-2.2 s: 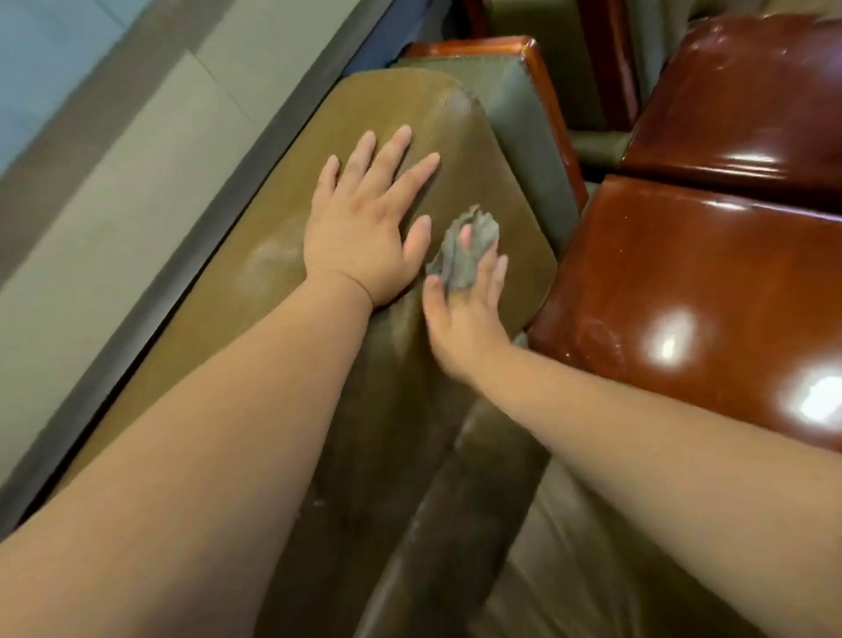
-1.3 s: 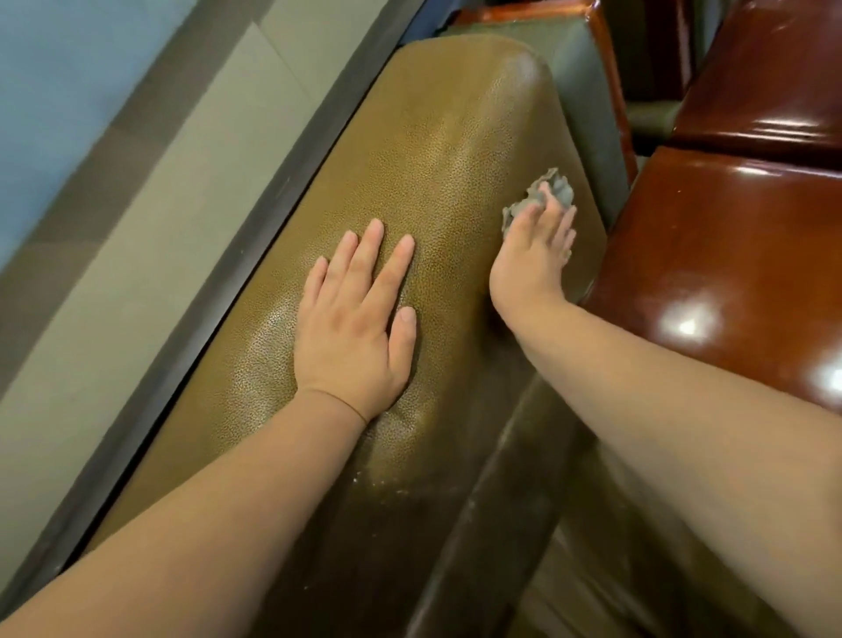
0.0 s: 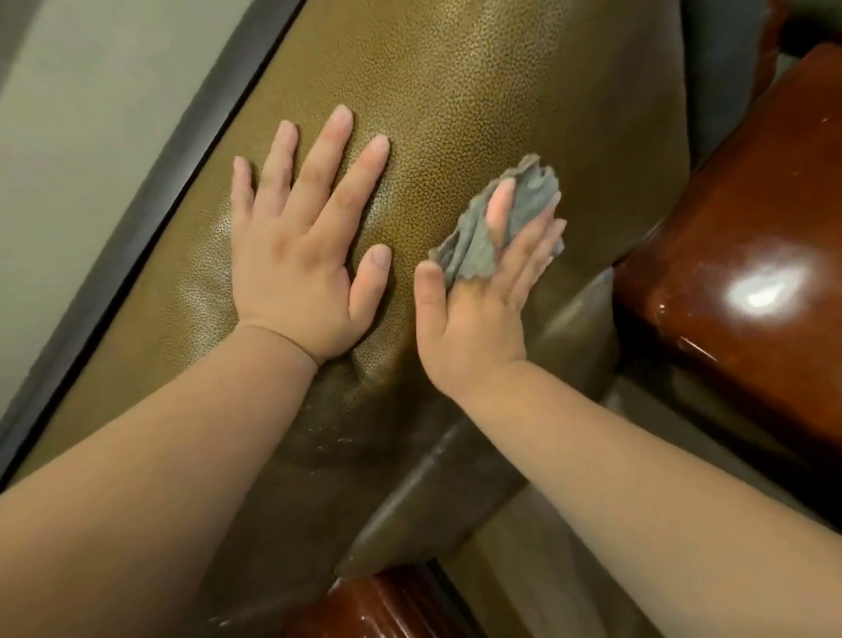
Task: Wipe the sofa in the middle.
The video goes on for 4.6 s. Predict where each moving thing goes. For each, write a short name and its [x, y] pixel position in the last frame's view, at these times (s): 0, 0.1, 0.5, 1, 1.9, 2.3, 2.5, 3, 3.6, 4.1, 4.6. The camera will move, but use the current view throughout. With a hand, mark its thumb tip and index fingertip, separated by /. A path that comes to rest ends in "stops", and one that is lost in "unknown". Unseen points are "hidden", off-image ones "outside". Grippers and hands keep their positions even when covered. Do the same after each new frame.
small gray cleaning cloth: [500, 224] [511, 200] [513, 232] [448, 281] [300, 393] [399, 352] [291, 491] [378, 465] [480, 363] [540, 306] [551, 299]
left hand: [385, 234]/[370, 140] [384, 232]/[369, 135] [388, 240]/[370, 139] [374, 231]/[376, 137] [219, 407]/[207, 322] [216, 403]/[207, 320] [221, 406]/[204, 322] [375, 378]/[389, 302] stops
right hand: [423, 250]/[506, 190] [436, 226]/[511, 173] [452, 261]/[516, 199] [379, 315]/[450, 234] [228, 430]/[298, 340] [343, 376]/[412, 315] [236, 544]/[280, 459] [335, 497]/[375, 438] [441, 375]/[494, 328] [499, 314]/[556, 269] [514, 307]/[568, 263]

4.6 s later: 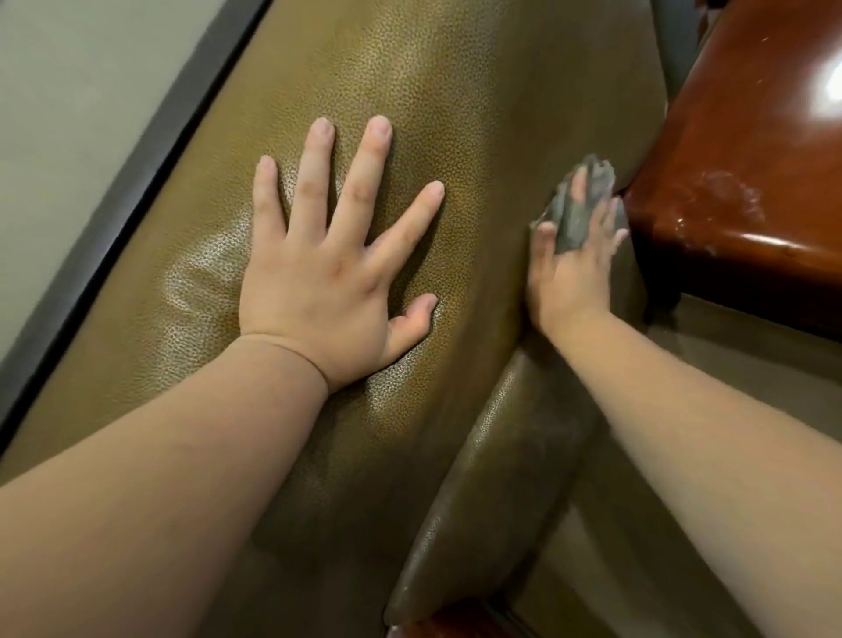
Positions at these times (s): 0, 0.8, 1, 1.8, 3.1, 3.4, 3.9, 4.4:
small gray cleaning cloth: [579, 204] [357, 478] [439, 345] [249, 555] outside [166, 634] outside outside
left hand: [423, 289]/[421, 181] [423, 276]/[424, 175] [309, 395]/[293, 276] [161, 509]/[128, 407] [18, 629]/[39, 520] [16, 628]/[28, 522] outside outside
right hand: [545, 211]/[584, 174] [319, 536]/[368, 426] [402, 362]/[453, 296] [201, 616]/[233, 508] outside outside/[186, 578] outside outside

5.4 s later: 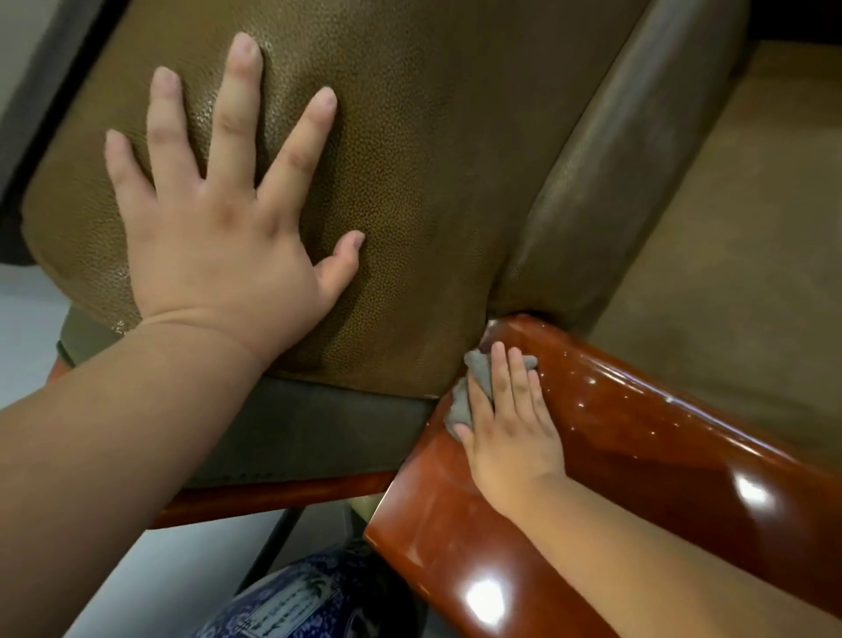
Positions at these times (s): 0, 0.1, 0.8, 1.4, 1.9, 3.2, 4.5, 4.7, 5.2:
small gray cleaning cloth: [482, 384] [498, 336] [518, 355] [527, 334] [496, 350] [509, 363] [680, 369] [691, 355] [821, 313]
left hand: [348, 227]/[311, 91] [347, 226]/[313, 90] [506, 431]/[473, 374] [506, 450]/[457, 406] [504, 454]/[457, 409] [505, 454]/[458, 408] [573, 417]/[519, 381] [603, 425]/[541, 394] [698, 391]/[635, 362]
right hand: [466, 411]/[481, 361] [484, 366]/[499, 316] [509, 390]/[522, 324] [523, 350]/[554, 309] [494, 377]/[493, 328] [498, 411]/[484, 358] [692, 376]/[666, 349] [698, 359]/[671, 336] [834, 309]/[787, 302]

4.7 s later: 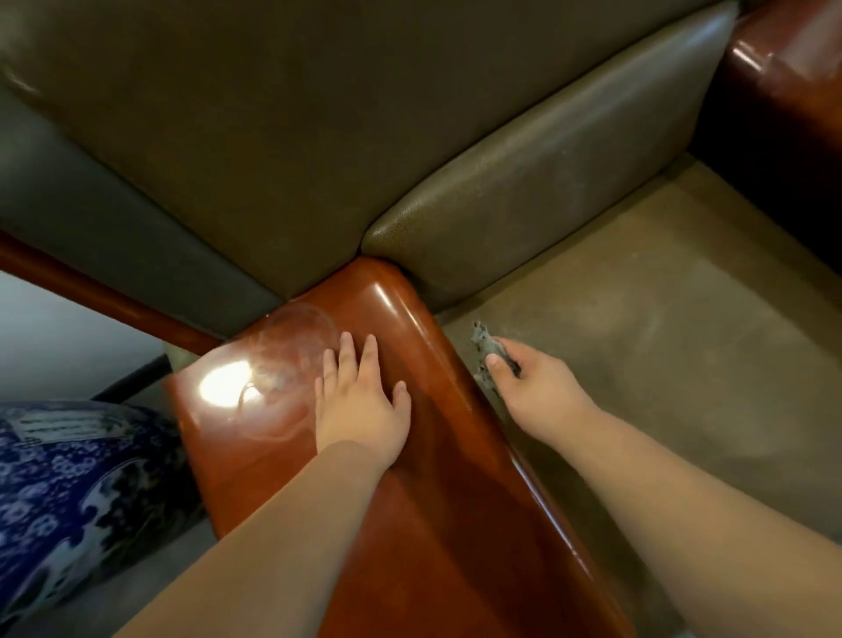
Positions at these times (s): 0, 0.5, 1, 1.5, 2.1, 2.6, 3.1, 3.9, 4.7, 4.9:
small gray cleaning cloth: [491, 353] [577, 352] [666, 240] [754, 40] [721, 11] [719, 22] [654, 73] [685, 134] [699, 85] [597, 126]
left hand: [398, 374]/[368, 330] [460, 364]/[441, 331] [543, 249]/[538, 200] outside outside outside outside [657, 22]/outside [657, 18]/outside [670, 16]/outside
right hand: [489, 354]/[489, 335] [581, 349]/[565, 338] [679, 231]/[655, 225] [773, 35]/[766, 30] [693, 5]/[713, 18] [676, 29]/[701, 31] [612, 72]/[647, 72] [667, 115]/[681, 149] [676, 68]/[703, 88] [552, 121]/[599, 112]

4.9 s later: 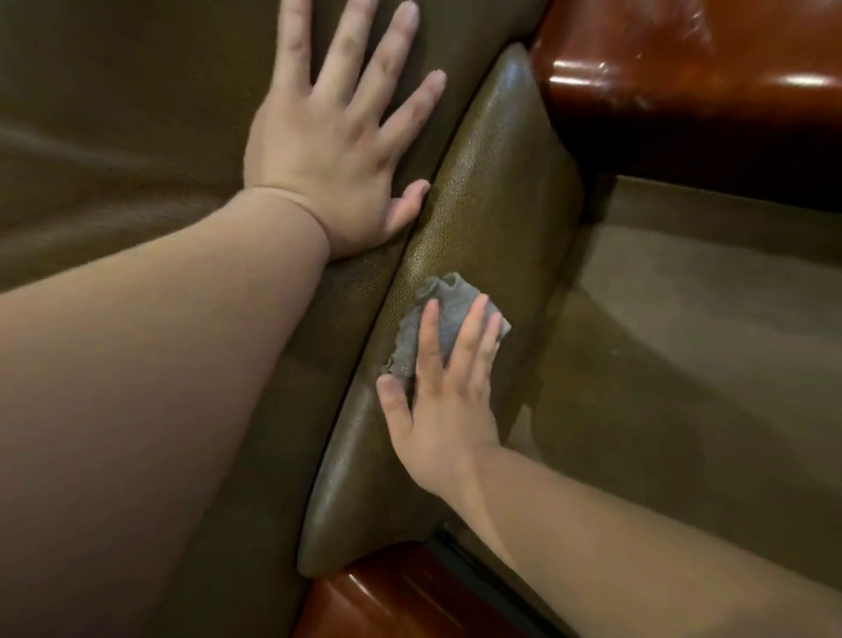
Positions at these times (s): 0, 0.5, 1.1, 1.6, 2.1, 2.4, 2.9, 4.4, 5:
small gray cleaning cloth: [445, 322] [403, 411] [449, 331] [489, 332] [518, 344] [499, 387] [458, 352] [439, 492] [472, 475]
left hand: [429, 172]/[432, 56] [338, 355]/[365, 256] [350, 353]/[376, 262] [357, 353]/[380, 264] [362, 352]/[383, 261] [366, 355]/[381, 260] [374, 358]/[388, 262] [281, 518]/[294, 449] [283, 516]/[292, 445]
right hand: [387, 368]/[438, 297] [367, 464]/[373, 396] [414, 364]/[441, 301] [448, 352]/[500, 306] [479, 362]/[533, 334] [460, 380]/[523, 372] [399, 372]/[457, 318] [412, 464]/[454, 475] [464, 446]/[474, 471]

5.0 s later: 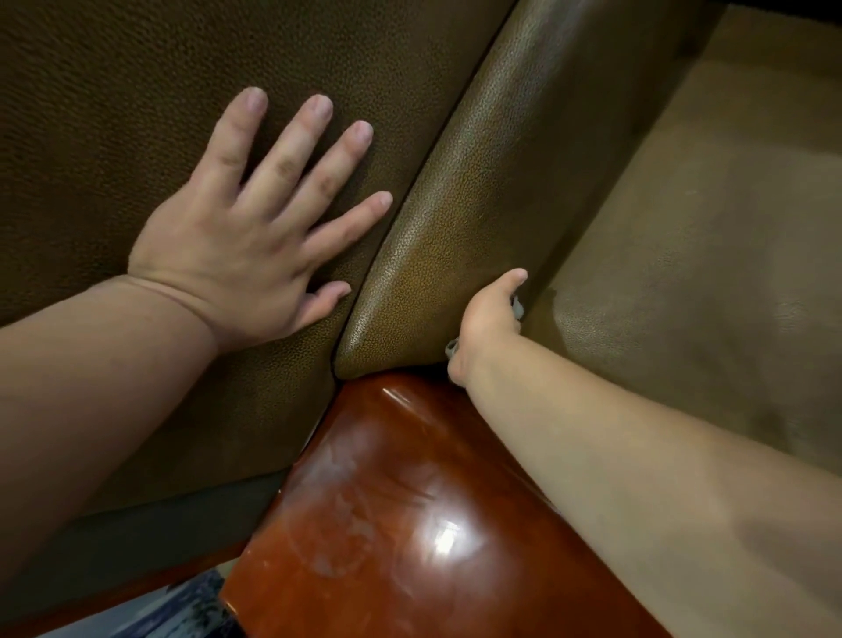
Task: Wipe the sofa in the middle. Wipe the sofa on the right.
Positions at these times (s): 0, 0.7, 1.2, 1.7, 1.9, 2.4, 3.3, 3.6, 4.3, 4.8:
small gray cleaning cloth: [514, 310] [460, 315] [450, 304] [446, 256] [462, 226] [661, 344] hidden hidden hidden hidden
left hand: [345, 273]/[378, 175] [346, 271]/[378, 172] [347, 269]/[379, 172] [345, 265]/[375, 171] [347, 268]/[378, 172] [507, 448]/[467, 348] unknown
right hand: [521, 269]/[509, 315] [427, 260]/[459, 304] [356, 322]/[462, 295] [436, 317]/[413, 262] [481, 272]/[461, 232] [646, 351]/[660, 347] unknown

